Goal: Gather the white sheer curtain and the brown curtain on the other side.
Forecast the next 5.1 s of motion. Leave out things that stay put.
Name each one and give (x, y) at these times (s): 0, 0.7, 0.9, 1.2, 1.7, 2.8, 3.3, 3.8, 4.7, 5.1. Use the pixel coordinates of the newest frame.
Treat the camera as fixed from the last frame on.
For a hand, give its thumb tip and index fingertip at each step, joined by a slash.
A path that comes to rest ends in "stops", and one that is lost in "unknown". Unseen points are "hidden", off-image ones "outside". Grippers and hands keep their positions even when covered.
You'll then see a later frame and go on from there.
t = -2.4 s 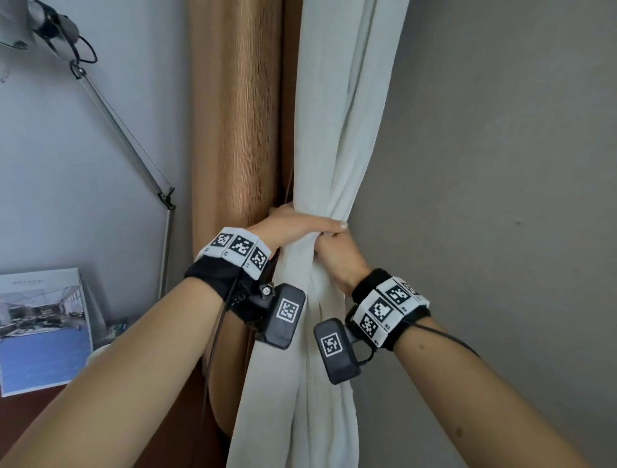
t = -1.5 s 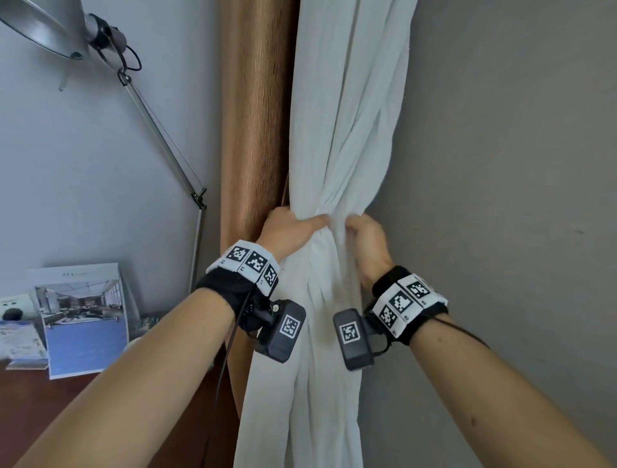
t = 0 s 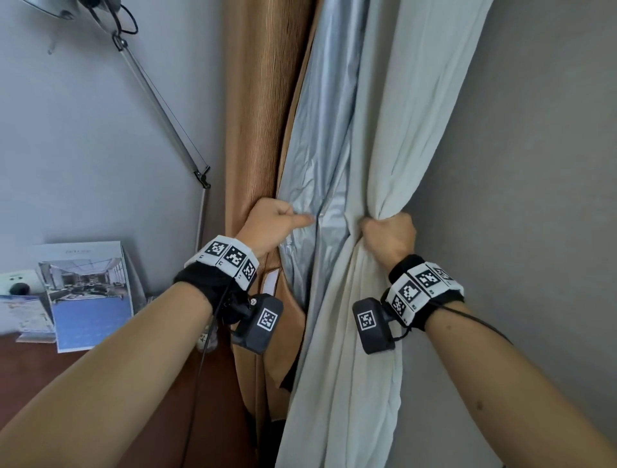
white sheer curtain: (378, 212) (376, 215) (360, 221) (387, 221) (355, 217) (365, 218) (331, 220) (375, 222) (348, 213) (342, 213)
brown curtain with silver lining: (265, 193) (277, 196) (280, 200) (273, 199) (270, 202) (249, 205) (241, 203) (277, 208) (268, 203) (259, 199)
left hand: (314, 220)/(284, 226) (338, 218)/(341, 212) (342, 221)/(343, 213) (328, 222)/(321, 217) (325, 216)/(320, 212) (289, 221)/(247, 173) (277, 205)/(267, 217) (318, 221)/(317, 219) (314, 248)/(317, 228) (313, 245)/(315, 221)
right hand: (367, 220)/(370, 219) (362, 231)/(359, 220) (324, 241)/(327, 214) (362, 234)/(369, 231) (328, 247)/(340, 222) (340, 234)/(343, 218) (289, 237)/(300, 220) (339, 233)/(344, 221) (317, 234)/(319, 212) (311, 234)/(307, 217)

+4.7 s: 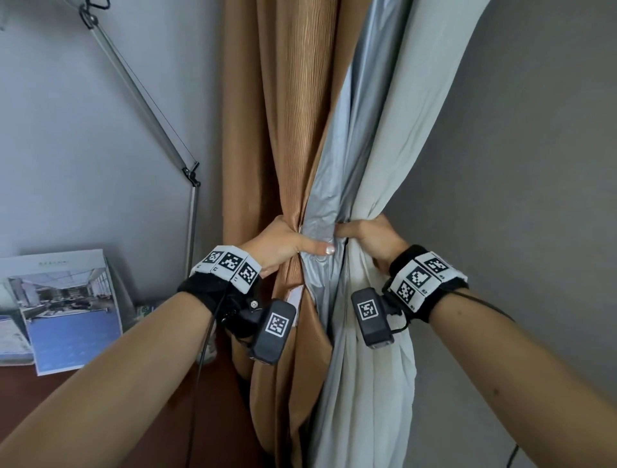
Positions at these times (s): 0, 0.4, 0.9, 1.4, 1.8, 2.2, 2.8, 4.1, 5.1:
white sheer curtain: (364, 212) (359, 212) (361, 208) (318, 194) (352, 194) (363, 192) (349, 195) (353, 196) (367, 190)
brown curtain with silver lining: (287, 207) (283, 205) (289, 205) (256, 175) (280, 186) (289, 195) (290, 185) (293, 191) (304, 189)
left hand: (328, 252)/(329, 230) (328, 249)/(327, 222) (335, 252)/(336, 223) (319, 211)/(297, 185) (320, 204)/(280, 189) (288, 184)/(244, 166) (330, 219)/(331, 199) (328, 187)/(324, 193) (294, 155)/(327, 182)
right hand: (332, 236)/(331, 211) (325, 238)/(319, 217) (315, 229)/(323, 210) (269, 216)/(281, 201) (311, 216)/(318, 199) (323, 208)/(333, 190) (320, 213)/(322, 196) (312, 212)/(321, 196) (327, 207)/(333, 191)

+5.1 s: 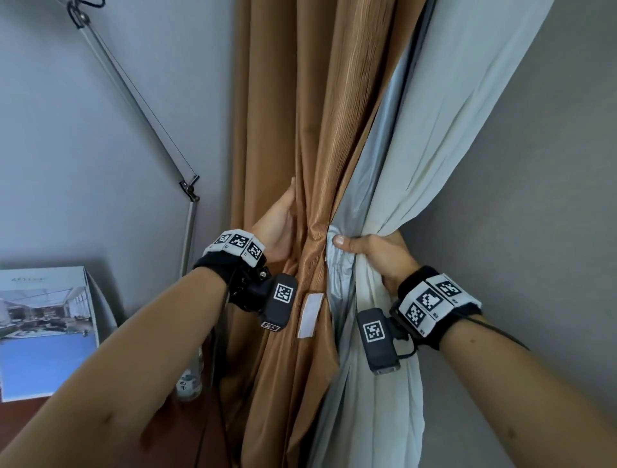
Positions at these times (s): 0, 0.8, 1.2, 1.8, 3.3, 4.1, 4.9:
white sheer curtain: (383, 224) (377, 224) (382, 223) (376, 227) (360, 201) (360, 206) (361, 208)
brown curtain with silver lining: (308, 217) (298, 220) (304, 221) (310, 218) (296, 194) (297, 203) (292, 203)
left hand: (298, 178)/(336, 210) (341, 258)/(332, 243) (317, 223)/(302, 213) (347, 265)/(352, 239) (292, 198)/(299, 197) (289, 194)/(299, 205) (312, 219)/(318, 210)
right hand: (333, 241)/(343, 222) (329, 243)/(336, 225) (335, 242)/(344, 225) (327, 244)/(338, 225) (316, 216)/(330, 199) (316, 222)/(328, 205) (318, 226)/(324, 209)

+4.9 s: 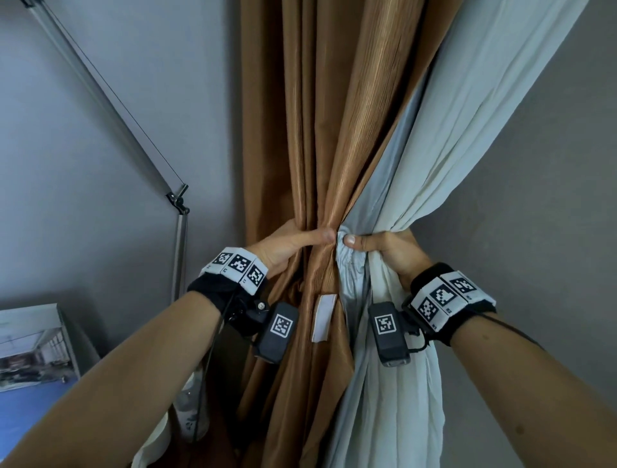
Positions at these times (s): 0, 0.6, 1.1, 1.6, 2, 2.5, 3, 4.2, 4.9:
brown curtain with silver lining: (313, 220) (323, 229) (312, 238) (316, 233) (319, 220) (322, 220) stops
left hand: (349, 243)/(343, 226) (359, 272)/(360, 251) (350, 320)/(351, 287) (302, 212)/(292, 231) (294, 201)/(261, 183) (335, 194)/(338, 214) (334, 202)/(343, 226) (323, 221)/(345, 229) (346, 259)/(353, 233)
right hand: (344, 244)/(348, 223) (348, 252)/(350, 229) (343, 244)/(354, 226) (349, 243)/(354, 221) (348, 235)/(355, 213) (336, 229)/(349, 213) (337, 232)/(348, 219) (341, 235)/(348, 218) (339, 243)/(346, 232)

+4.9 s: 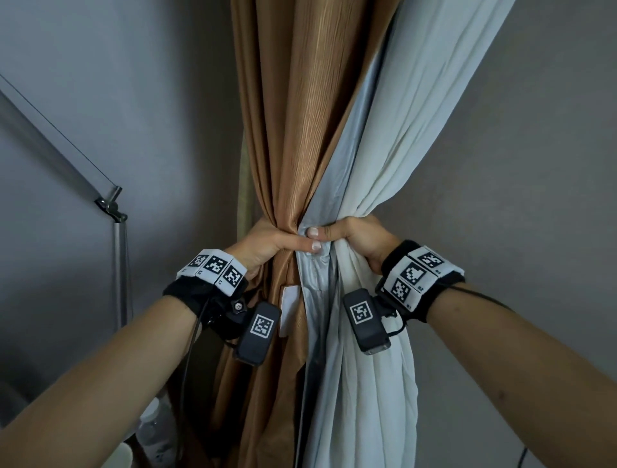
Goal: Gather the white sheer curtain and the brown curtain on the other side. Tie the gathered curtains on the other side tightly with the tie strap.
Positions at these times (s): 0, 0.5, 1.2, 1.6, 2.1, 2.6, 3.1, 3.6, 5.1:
white sheer curtain: (356, 207) (349, 211) (349, 216) (358, 215) (364, 217) (363, 224) (355, 226) (364, 231) (351, 224)
brown curtain with silver lining: (287, 218) (290, 209) (292, 211) (302, 207) (301, 201) (300, 205) (288, 207) (302, 209) (304, 210)
left hand: (317, 252)/(320, 224) (346, 236)/(312, 191) (340, 232)/(321, 208) (348, 233)/(340, 230) (358, 218)/(340, 217) (361, 227)/(334, 210) (337, 234)/(323, 212) (353, 237)/(338, 221) (345, 222)/(320, 204)
right hand: (308, 237)/(313, 224) (319, 227)/(320, 227) (299, 247)/(302, 216) (301, 251)/(328, 205) (332, 233)/(339, 207) (364, 222)/(363, 228) (332, 229)/(329, 227) (350, 229)/(346, 225) (363, 227)/(365, 234)

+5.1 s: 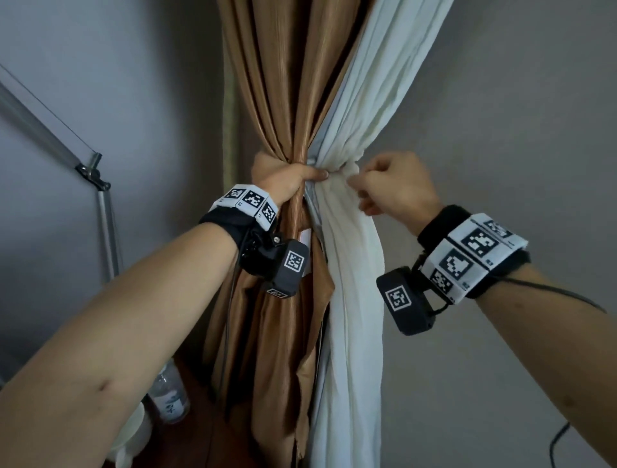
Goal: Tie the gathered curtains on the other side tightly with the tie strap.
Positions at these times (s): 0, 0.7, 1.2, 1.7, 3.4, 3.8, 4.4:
white sheer curtain: (337, 178) (336, 178) (329, 179) (327, 179) hidden hidden (347, 186)
brown curtain with silver lining: (291, 166) (289, 167) (282, 167) (274, 165) hidden hidden (280, 182)
brown tie strap: (319, 294) (345, 318) (349, 320) (362, 237) hidden hidden (333, 249)
left hand: (332, 174)/(307, 160) (327, 174)/(296, 156) (321, 175)/(293, 156) (316, 177)/(291, 157) unknown
right hand: (349, 176)/(351, 183) (348, 248)/(320, 247) (325, 266)/(326, 248) (385, 223)/(369, 218) unknown

